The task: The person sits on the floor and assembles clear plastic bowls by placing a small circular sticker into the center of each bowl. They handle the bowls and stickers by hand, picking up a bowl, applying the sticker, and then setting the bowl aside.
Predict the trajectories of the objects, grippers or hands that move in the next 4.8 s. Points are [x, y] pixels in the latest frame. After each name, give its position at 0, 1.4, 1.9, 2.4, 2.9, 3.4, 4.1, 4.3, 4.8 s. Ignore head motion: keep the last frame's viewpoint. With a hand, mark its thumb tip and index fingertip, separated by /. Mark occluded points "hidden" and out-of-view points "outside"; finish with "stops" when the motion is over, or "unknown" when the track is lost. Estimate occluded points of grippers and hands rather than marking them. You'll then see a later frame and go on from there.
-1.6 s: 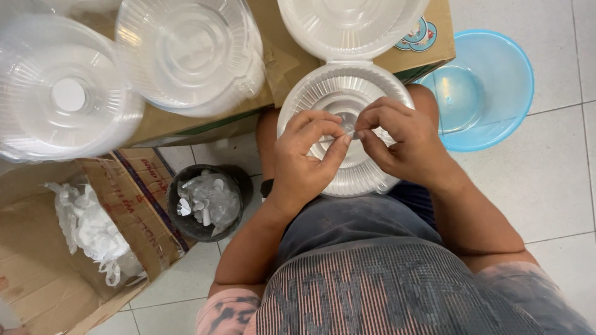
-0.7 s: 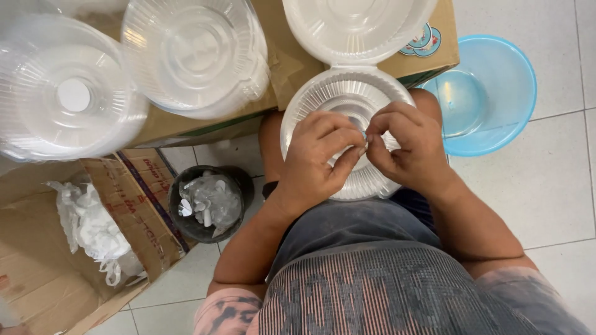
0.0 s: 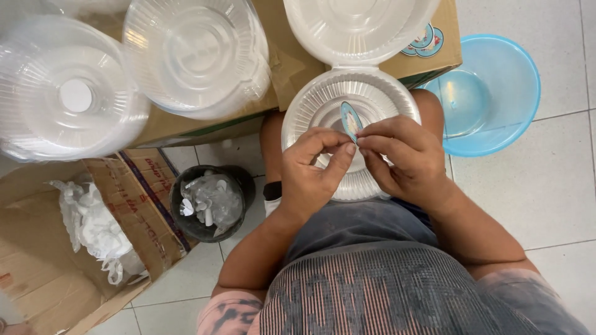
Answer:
round blue printed sticker: [351, 122] [351, 147] [351, 151] [349, 151] [348, 147] [348, 152] [352, 132] stops
left hand: [355, 146]/[351, 142] [352, 151]/[356, 152] [349, 155]/[355, 153] [348, 151]/[349, 147] [346, 146]/[343, 145] [348, 151]/[344, 147] [344, 149]/[340, 143] [340, 148]/[339, 142] [338, 148]/[337, 141]
right hand: [365, 144]/[358, 145] [355, 156]/[353, 149] [353, 157]/[352, 152] [353, 152]/[351, 149] [354, 147]/[351, 144] [354, 149]/[349, 148] [348, 143]/[345, 145] stops

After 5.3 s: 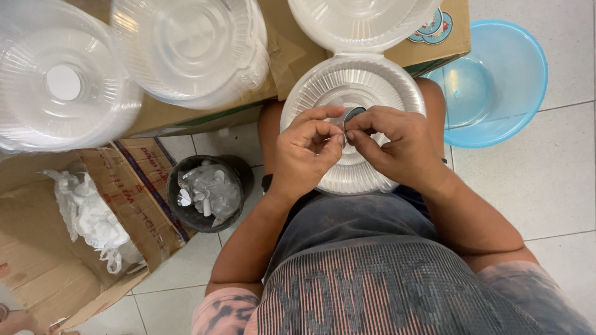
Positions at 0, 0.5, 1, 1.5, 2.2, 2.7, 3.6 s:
round blue printed sticker: [354, 119] [353, 119] [352, 122] [346, 120] [349, 122] [344, 120] [383, 109]
white sticker backing paper: hidden hidden hidden hidden [343, 124] [339, 123] [210, 160]
left hand: [340, 138]/[340, 135] [341, 138]/[341, 136] [343, 139]/[342, 135] [337, 139]/[336, 140] [344, 142]/[342, 145] [341, 142]/[340, 147] [205, 172]/[207, 174]
right hand: [350, 129]/[346, 131] [351, 132]/[346, 134] [347, 133]/[345, 133] [346, 135]/[341, 134] [354, 134]/[352, 142] [353, 137]/[350, 144] [402, 109]/[401, 111]

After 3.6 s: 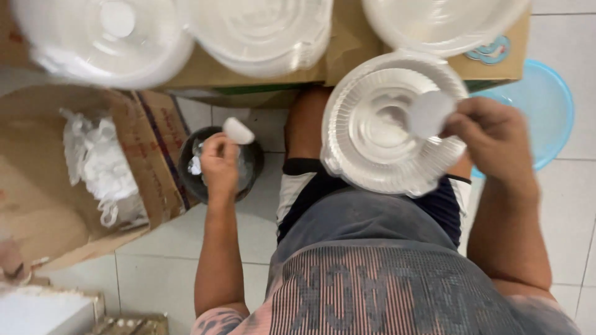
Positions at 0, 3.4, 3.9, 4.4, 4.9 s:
round blue printed sticker: [430, 114] [557, 126] outside outside outside
clear hinged plastic bowl: [405, 88] hidden [460, 87] [495, 27] [502, 0]
right hand: [450, 116]/[449, 119] [565, 145]/[572, 137] outside outside outside

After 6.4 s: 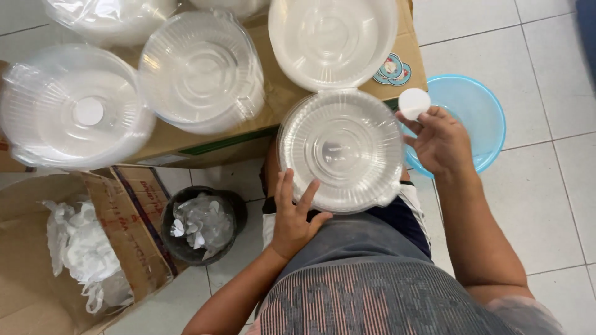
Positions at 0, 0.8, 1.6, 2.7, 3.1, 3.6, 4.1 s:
round blue printed sticker: [414, 103] [388, 134] [376, 136] [373, 141] [365, 147] [346, 141] [349, 140]
left hand: [333, 212]/[317, 180] [390, 158]/[386, 150] [367, 147]/[360, 148] [357, 145]/[337, 124] [348, 147]/[340, 131] [332, 140]/[326, 144] [335, 142]/[328, 144]
right hand: [422, 115]/[427, 117] [391, 151]/[395, 152] [395, 152]/[390, 132] [386, 142]/[384, 145] [376, 147]/[376, 152] [377, 142]/[378, 122] [371, 140]/[369, 140]

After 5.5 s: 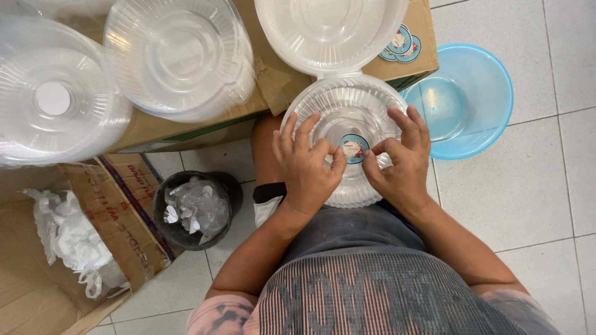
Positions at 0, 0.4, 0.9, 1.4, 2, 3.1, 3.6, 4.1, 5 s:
round blue printed sticker: [352, 149] [347, 148] [340, 149] [347, 149] [364, 147] [353, 154] [370, 157] [374, 116] [16, 84]
clear hinged plastic bowl: [346, 116] [346, 116] [346, 116] [357, 123] [364, 117] [355, 125] [364, 143] [380, 148] [19, 83]
left hand: [338, 150]/[331, 157] [335, 148]/[322, 153] [321, 143]/[312, 130] [324, 139]/[320, 123] [342, 132]/[314, 95] [329, 141]/[300, 109] [345, 145]/[313, 110] [255, 170]/[292, 95] [68, 121]/[2, 145]
right hand: [371, 149]/[376, 153] [362, 148]/[377, 135] [325, 195]/[341, 135] [335, 211]/[336, 143] [357, 217]/[339, 170] [344, 196]/[350, 143] [417, 148]/[424, 108] [553, 133]/[463, 74] [229, 138]/[194, 86]

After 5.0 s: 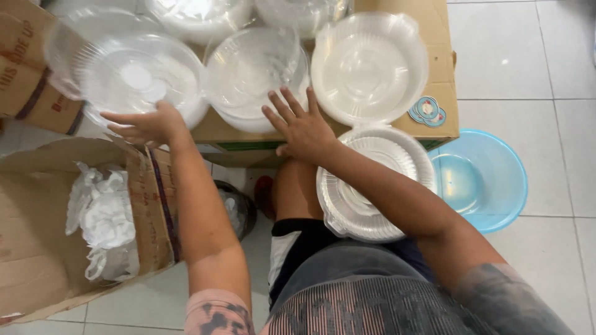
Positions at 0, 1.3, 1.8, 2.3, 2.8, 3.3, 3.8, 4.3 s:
round blue printed sticker: [136, 76] [161, 88] stops
clear hinged plastic bowl: [140, 76] [181, 83] stops
round blue printed sticker: [426, 108] [426, 108] [426, 108] [426, 109] [430, 106] [440, 94] [406, 150] [399, 153]
left hand: [157, 111]/[107, 115] [337, 187]/[318, 163] [332, 192]/[318, 168] [355, 186]/[343, 162] [362, 185]/[349, 158] [377, 178]/[369, 154] [402, 160]/[398, 148] [404, 174]/[401, 164]
right hand: [278, 152]/[267, 104] [424, 138]/[443, 117] [422, 115]/[435, 102] [433, 104]/[438, 104] [440, 102]/[443, 101] [450, 93]/[451, 93] [411, 160]/[411, 153] [402, 175]/[402, 171]

